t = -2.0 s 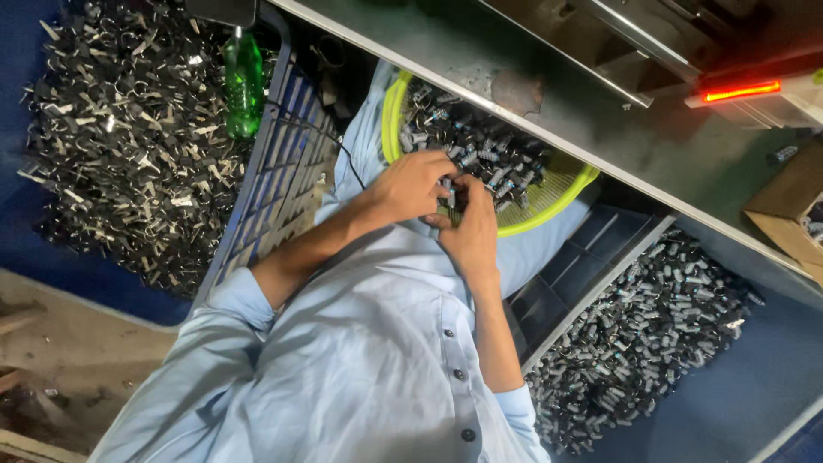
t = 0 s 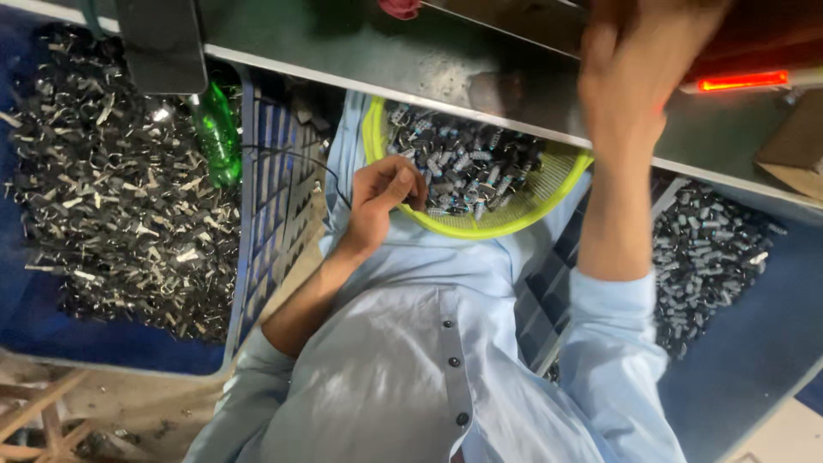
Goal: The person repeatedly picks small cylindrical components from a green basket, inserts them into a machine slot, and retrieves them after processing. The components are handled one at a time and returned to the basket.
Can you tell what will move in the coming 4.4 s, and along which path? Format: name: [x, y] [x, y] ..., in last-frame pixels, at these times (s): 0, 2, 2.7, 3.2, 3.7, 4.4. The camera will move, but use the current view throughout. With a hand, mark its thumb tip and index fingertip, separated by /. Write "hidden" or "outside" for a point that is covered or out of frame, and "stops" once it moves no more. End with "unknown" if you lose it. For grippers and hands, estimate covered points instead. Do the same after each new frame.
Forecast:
small grey lock cylinder: hidden hidden [453, 172] [497, 132] outside hidden
left hand: [406, 174]/[413, 190] [450, 178]/[448, 164] [453, 177]/[454, 167] [412, 168]/[421, 159] [391, 180]/[404, 196] [423, 180]/[420, 170]

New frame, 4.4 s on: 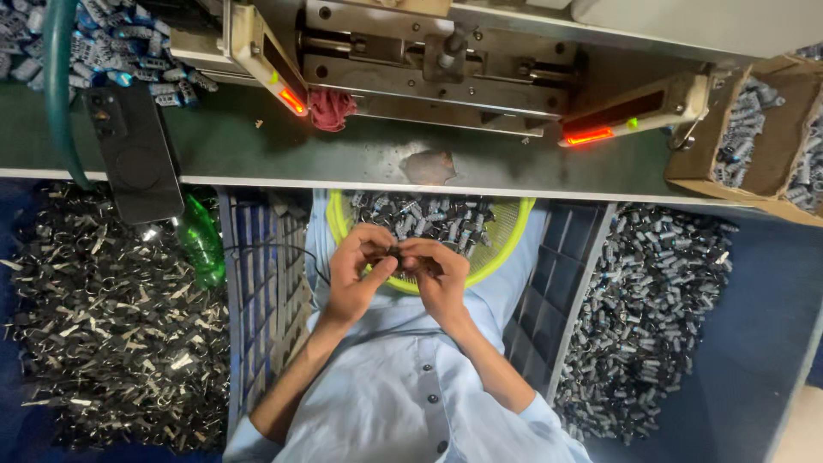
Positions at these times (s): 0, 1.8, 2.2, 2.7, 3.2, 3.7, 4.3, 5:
small grey lock cylinder: hidden hidden hidden [383, 251] [447, 249] [476, 217] [446, 49] hidden
black-headed key: hidden hidden hidden hidden [415, 252] [308, 172] [341, 174] [334, 193]
left hand: [391, 258]/[388, 249] [371, 142]/[362, 161] [374, 148]/[362, 164] [393, 257]/[386, 248] [434, 256]/[425, 251] [336, 158]/[318, 158] [380, 158]/[348, 186] [363, 174]/[347, 187]
right hand: [407, 254]/[404, 245] [488, 108]/[479, 103] [411, 224]/[421, 205] [463, 235]/[459, 232] [454, 252]/[471, 248] [467, 233]/[481, 212] [474, 71]/[467, 53] [388, 236]/[390, 237]

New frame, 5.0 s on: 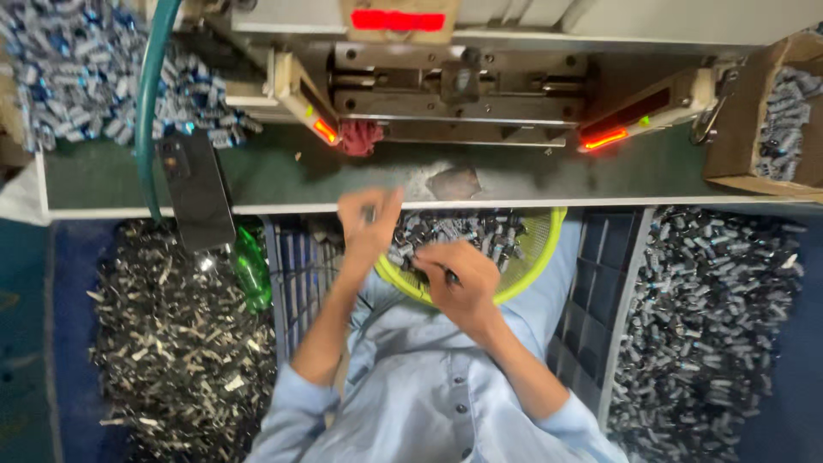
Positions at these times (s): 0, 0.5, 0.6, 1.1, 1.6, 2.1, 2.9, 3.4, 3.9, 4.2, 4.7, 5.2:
small grey lock cylinder: hidden [441, 242] [438, 248] [474, 221] [459, 74] hidden hidden hidden hidden hidden hidden hidden
small grey lock cylinder: hidden hidden hidden hidden hidden hidden [426, 263] [446, 260] [468, 235] [495, 144] [463, 78] hidden
black-headed key: hidden hidden hidden hidden hidden hidden hidden [431, 265] [386, 182] [402, 182] [402, 181] [414, 244]
left hand: [394, 193]/[381, 206] [432, 242]/[429, 239] [425, 249]/[423, 239] [356, 266]/[354, 277] [407, 159]/[407, 170] [404, 172]/[399, 183] [418, 272]/[420, 250] [426, 273]/[437, 263] [403, 190]/[385, 184] [413, 188]/[405, 200] [418, 181]/[405, 198] [446, 243]/[444, 248]
right hand: [421, 250]/[422, 249] [449, 244]/[448, 231] [441, 250]/[439, 235] [468, 227]/[491, 214] [484, 75]/[476, 66] [441, 287]/[429, 276] [440, 265]/[433, 257] [444, 265]/[453, 254] [463, 242]/[488, 229] [509, 144]/[523, 141] [504, 127]/[485, 114] [448, 271]/[446, 257]

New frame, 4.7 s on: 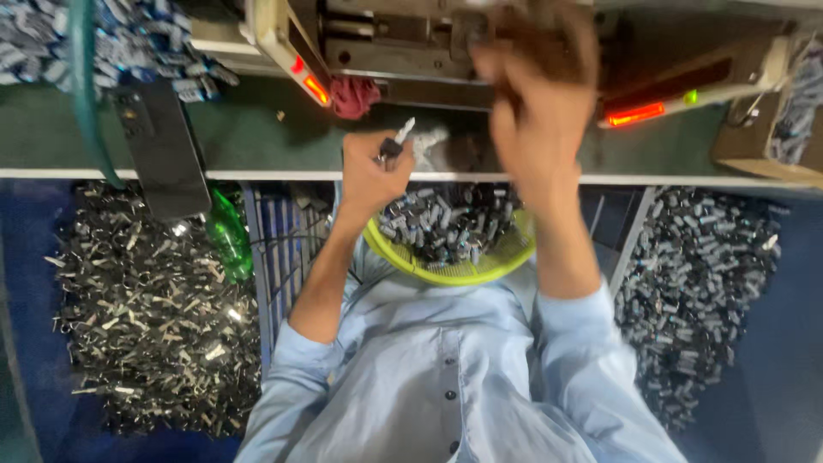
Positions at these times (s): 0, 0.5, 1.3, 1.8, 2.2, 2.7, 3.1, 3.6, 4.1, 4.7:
small grey lock cylinder: hidden hidden [455, 223] [492, 201] [474, 205] [481, 25] [479, 37] hidden hidden hidden
black-headed key: [393, 144] [406, 214] hidden hidden hidden hidden hidden hidden hidden hidden
left hand: [411, 144]/[397, 163] [441, 214]/[438, 219] [428, 258]/[441, 245] [401, 209]/[398, 200] [421, 158]/[406, 162] [418, 150]/[404, 156] [411, 158]/[399, 163] [414, 185]/[401, 193] [458, 258]/[446, 259] [488, 209]/[474, 193]
right hand: [514, 87]/[496, 70] [440, 242]/[439, 227] [456, 226]/[470, 210] [483, 203]/[512, 195] [475, 208]/[500, 202] [498, 34]/[489, 20] [468, 196]/[456, 192] [484, 236]/[489, 228] [486, 201]/[488, 189] [511, 223]/[520, 211]

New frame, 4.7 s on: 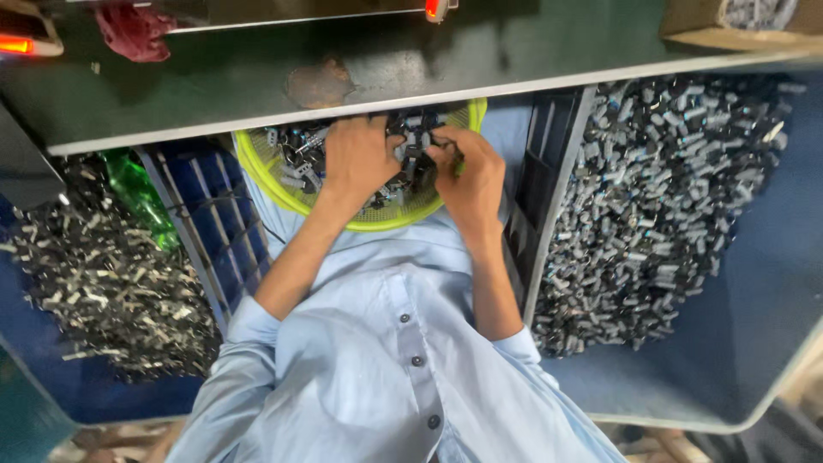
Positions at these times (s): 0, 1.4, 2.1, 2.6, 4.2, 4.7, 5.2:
small grey lock cylinder: hidden [435, 131] [361, 27] hidden hidden hidden hidden
left hand: [410, 133]/[391, 115] [331, 175]/[324, 175] [343, 190]/[349, 202] [362, 199]/[364, 199] [243, 206]/[221, 187] [215, 131]/[212, 122] [226, 144]/[187, 130]
right hand: [435, 147]/[442, 131] [425, 132]/[451, 118] [389, 22]/outside outside outside unknown

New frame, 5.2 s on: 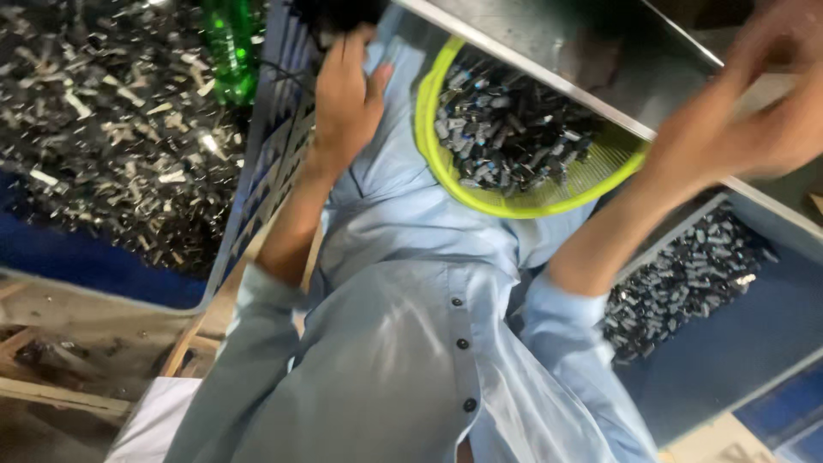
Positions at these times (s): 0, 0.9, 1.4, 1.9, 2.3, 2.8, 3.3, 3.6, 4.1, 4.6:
green plastic basket: [521, 129] [493, 129] [486, 116] [496, 126] stops
small grey lock cylinder: hidden hidden hidden [470, 146] [509, 170] [550, 161] [741, 20] hidden hidden hidden
small grey lock cylinder: hidden hidden hidden hidden hidden hidden hidden hidden [482, 121] [517, 119]
black-headed key: hidden hidden hidden [455, 138] [492, 164] [541, 164] [511, 45] [499, 47] hidden hidden
left hand: [406, 45]/[380, 3] [411, 70]/[412, 34] [513, 160]/[524, 138] [476, 157]/[489, 133] [488, 181]/[499, 151] [525, 157]/[554, 155] [556, 54]/[517, 56] [542, 53]/[499, 59] [476, 84]/[474, 98] [504, 118]/[514, 110]

